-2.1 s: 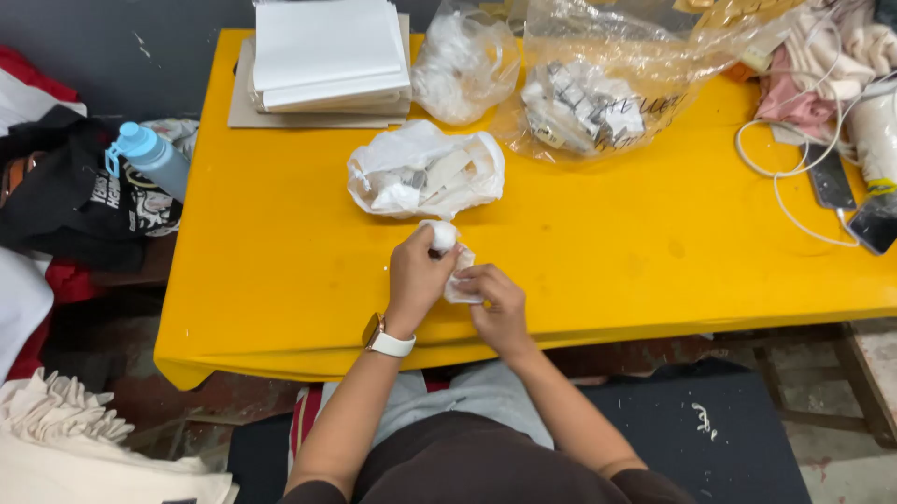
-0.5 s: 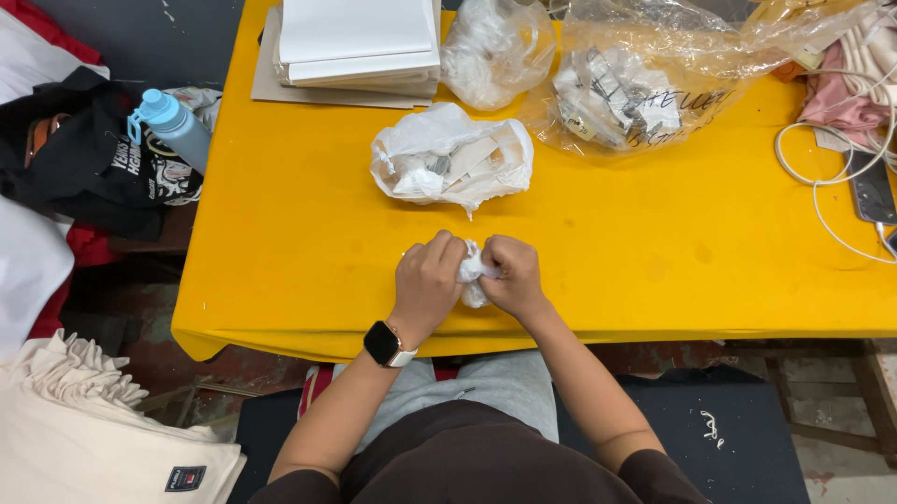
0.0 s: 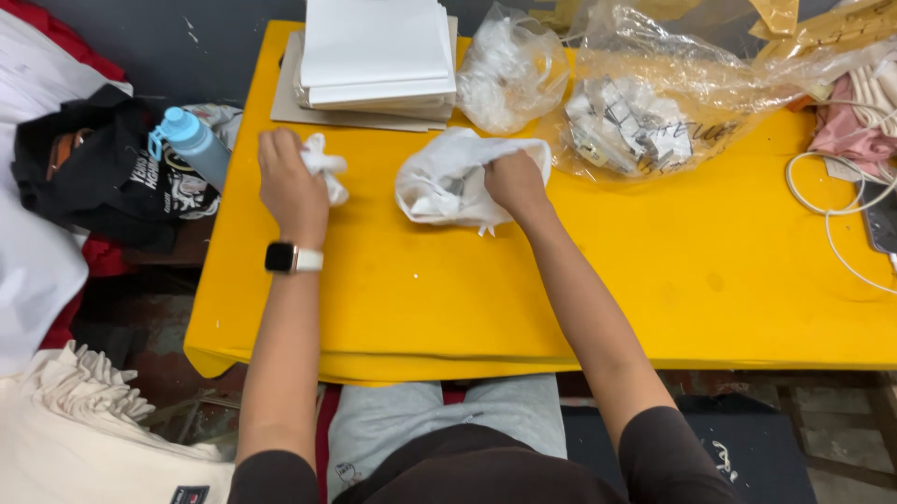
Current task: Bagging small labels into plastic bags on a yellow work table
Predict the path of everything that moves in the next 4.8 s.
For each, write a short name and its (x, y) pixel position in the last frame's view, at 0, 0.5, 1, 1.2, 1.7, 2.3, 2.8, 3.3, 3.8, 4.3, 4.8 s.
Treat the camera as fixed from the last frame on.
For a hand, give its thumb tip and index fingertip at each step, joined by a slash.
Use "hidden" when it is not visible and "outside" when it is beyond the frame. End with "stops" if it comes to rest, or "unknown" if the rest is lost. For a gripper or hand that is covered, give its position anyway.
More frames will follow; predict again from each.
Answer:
small white plastic bag: (324, 169) (343, 158) (363, 145) stops
small white plastic bag: hidden hidden (484, 246) (487, 254) (479, 265) (463, 264) (458, 269) (492, 272) (504, 289) (495, 302) (530, 304)
left hand: (308, 165)/(297, 150) (377, 149)/(384, 115) (496, 260)/(465, 232) (470, 246)/(467, 243) (451, 233)/(467, 240) (409, 230)/(416, 240) (433, 211)/(447, 227) (433, 303)/(439, 313) (468, 379)/(453, 380) (490, 256)/(501, 244) (511, 285)/(514, 273)
right hand: (490, 160)/(488, 159) (486, 173)/(494, 162) (500, 260)/(507, 231) (510, 266)/(514, 245) (510, 265)/(509, 247) (493, 253)/(500, 244) (472, 291)/(465, 277) (562, 258)/(559, 237) (522, 256)/(548, 201) (501, 306)/(494, 303) (515, 262)/(511, 253)

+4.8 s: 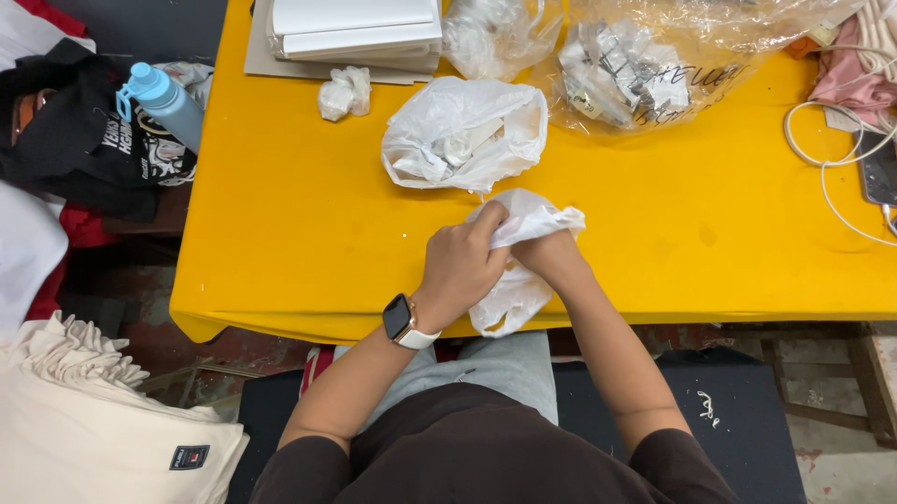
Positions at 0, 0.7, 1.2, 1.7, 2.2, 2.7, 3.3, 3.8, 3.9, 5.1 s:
small white plastic bag: (521, 255) (457, 226) (483, 227) stops
stack of black barcode labels: hidden (488, 206) (467, 220) (463, 230) (468, 228) (462, 235) (465, 232) (460, 232) (452, 238) (451, 240)
left hand: (501, 235)/(505, 223) (406, 208)/(411, 186) (477, 225)/(464, 214) (470, 237)/(448, 228) (469, 243)/(449, 229) (464, 243)/(444, 231) (470, 247)/(449, 232) (465, 247)/(444, 233) (457, 246)/(438, 234) (457, 248)/(439, 240)
right hand: (506, 215)/(502, 206) (485, 219)/(482, 202) (457, 250)/(484, 221) (481, 224)/(487, 193) (479, 224)/(480, 208) (519, 202)/(505, 188) (466, 232)/(472, 220) (471, 224)/(469, 211) (507, 206)/(499, 186) (516, 200)/(509, 181)

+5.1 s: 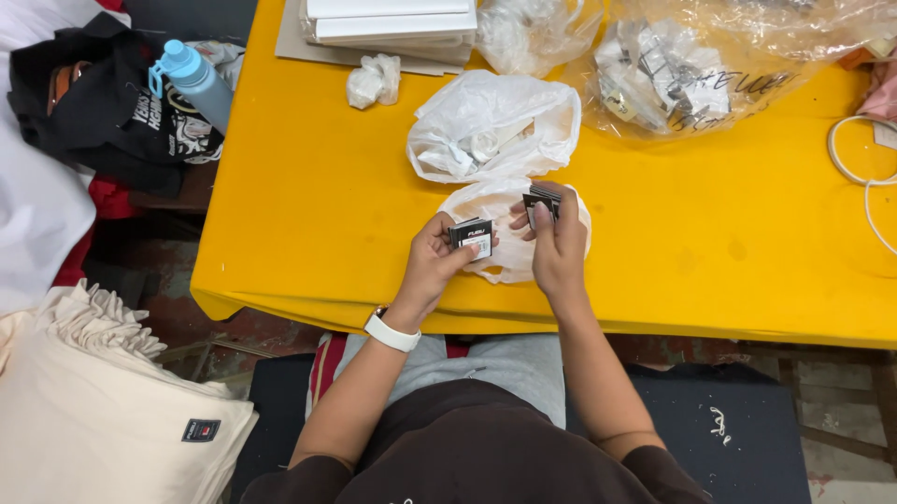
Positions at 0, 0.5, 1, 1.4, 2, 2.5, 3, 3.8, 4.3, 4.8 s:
stack of black barcode labels: (474, 239) (482, 241) (487, 237) (480, 236) (484, 235) (476, 239) (480, 239) (474, 236) (487, 227) (512, 245)
left hand: (479, 248)/(461, 238) (483, 249)/(464, 241) (490, 245)/(469, 237) (485, 246)/(463, 238) (488, 245)/(469, 235) (489, 247)/(470, 237) (484, 246)/(465, 237) (476, 243)/(458, 235) (479, 248)/(468, 242) (476, 262)/(447, 201)
right hand: (544, 204)/(538, 184) (538, 208)/(530, 194) (495, 236)/(512, 198) (545, 203)/(540, 186) (493, 235)/(506, 201) (534, 207)/(534, 192) (530, 213)/(527, 197) (535, 205)/(533, 192) (475, 231)/(481, 202) (514, 268)/(523, 210)

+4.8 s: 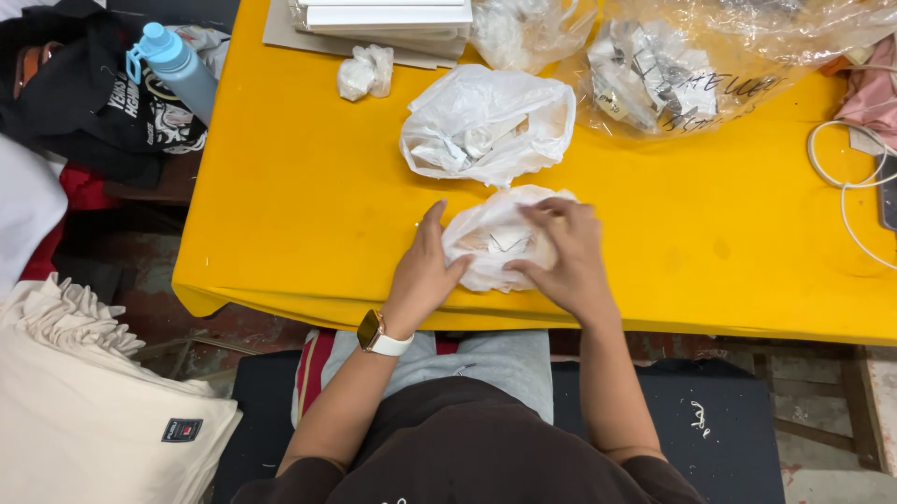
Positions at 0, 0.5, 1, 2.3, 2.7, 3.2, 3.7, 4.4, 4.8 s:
small white plastic bag: (502, 238) (531, 248) (510, 224) (591, 259) (508, 255) (491, 254) (440, 177) (410, 66) (410, 66)
small white plastic bag: hidden hidden hidden hidden hidden hidden hidden (525, 187) (494, 220)
left hand: (470, 258)/(441, 196) (500, 227)/(510, 180) (518, 271)/(498, 218) (561, 323)/(533, 316) (479, 250)/(488, 232) (455, 252)/(476, 247) (417, 174)/(433, 154) (460, 174)/(450, 144) (489, 235)/(488, 212)
right hand: (507, 264)/(518, 206) (531, 322)/(588, 193) (496, 261)/(513, 222) (639, 226)/(639, 209) (506, 260)/(506, 241) (480, 256)/(488, 243) (471, 203)/(475, 169) (555, 163)/(564, 151) (523, 199)/(534, 183)

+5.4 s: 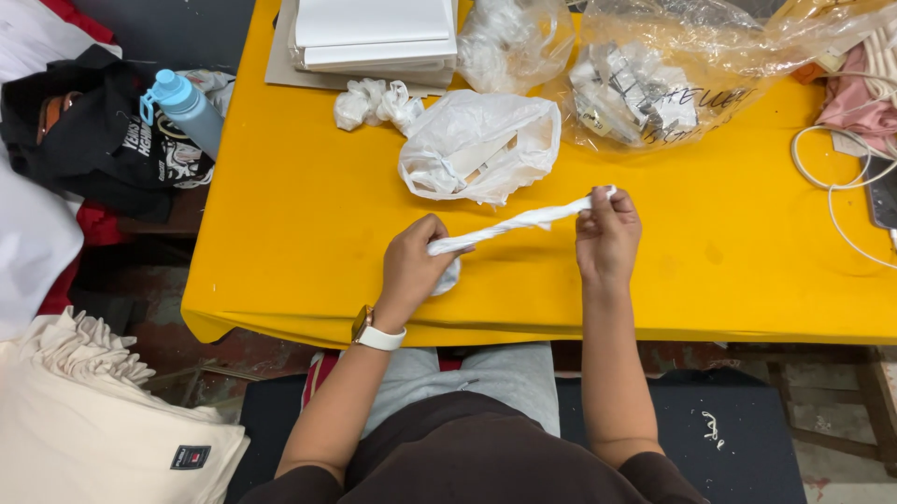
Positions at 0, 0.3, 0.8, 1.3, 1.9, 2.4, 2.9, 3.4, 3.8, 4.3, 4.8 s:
small white plastic bag: (502, 231) (519, 224) (518, 230) (515, 182) (502, 231) (503, 246) (523, 261) (525, 273) (500, 248) (500, 220) (500, 220)
stack of black barcode labels: hidden hidden hidden hidden hidden hidden hidden hidden (506, 241) (599, 213) (488, 256)
left hand: (469, 250)/(445, 245) (485, 275)/(452, 253) (519, 187)/(504, 194) (410, 133)/(390, 128) (470, 224)/(468, 226) (512, 289)/(510, 281) (457, 253)/(459, 230) (457, 256)/(454, 251) (411, 209)/(409, 209) (455, 219)/(434, 201) (491, 268)/(480, 262)
right hand: (599, 191)/(605, 197) (577, 193)/(590, 188) (590, 167)/(619, 177) (668, 156)/(701, 166) (483, 260)/(476, 225) (470, 270)/(466, 259) (512, 290)/(504, 270) (530, 287)/(522, 263) (540, 281)/(538, 256) (593, 228)/(614, 202) (491, 280)/(513, 246)

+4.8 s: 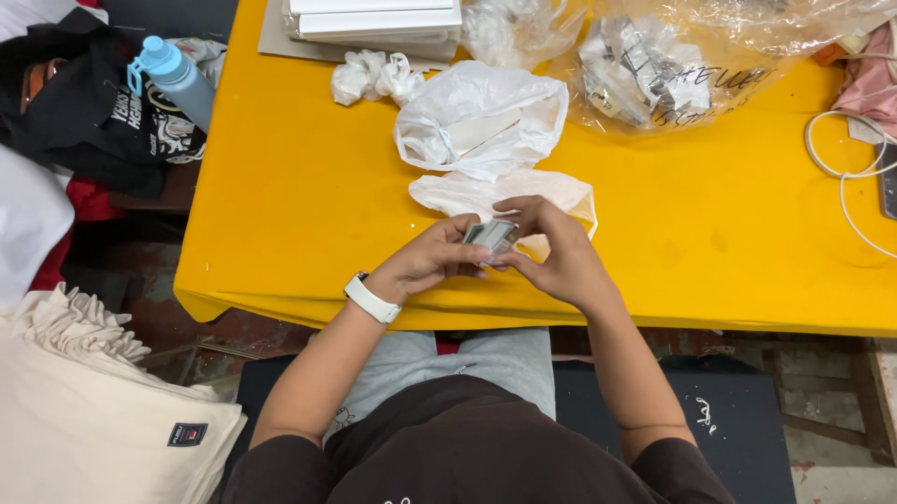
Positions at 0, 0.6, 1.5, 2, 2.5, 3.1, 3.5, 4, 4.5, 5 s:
stack of black barcode labels: (489, 239) (481, 249) (479, 252) (472, 244) (461, 239) (461, 242) (466, 238) (470, 238) (461, 246) (457, 245)
left hand: (492, 252)/(480, 245) (481, 234)/(476, 261) (486, 255)/(465, 260) (481, 257)/(460, 237) (468, 250)/(442, 233) (472, 253)/(445, 232) stops
right hand: (492, 265)/(515, 230) (477, 268)/(501, 265) (467, 269)/(497, 266) (460, 276)/(492, 246) (511, 214)/(495, 198) (527, 207)/(515, 192) (514, 218)/(513, 193) (477, 241)/(486, 213) (509, 221)/(505, 201) (526, 208)/(523, 188)

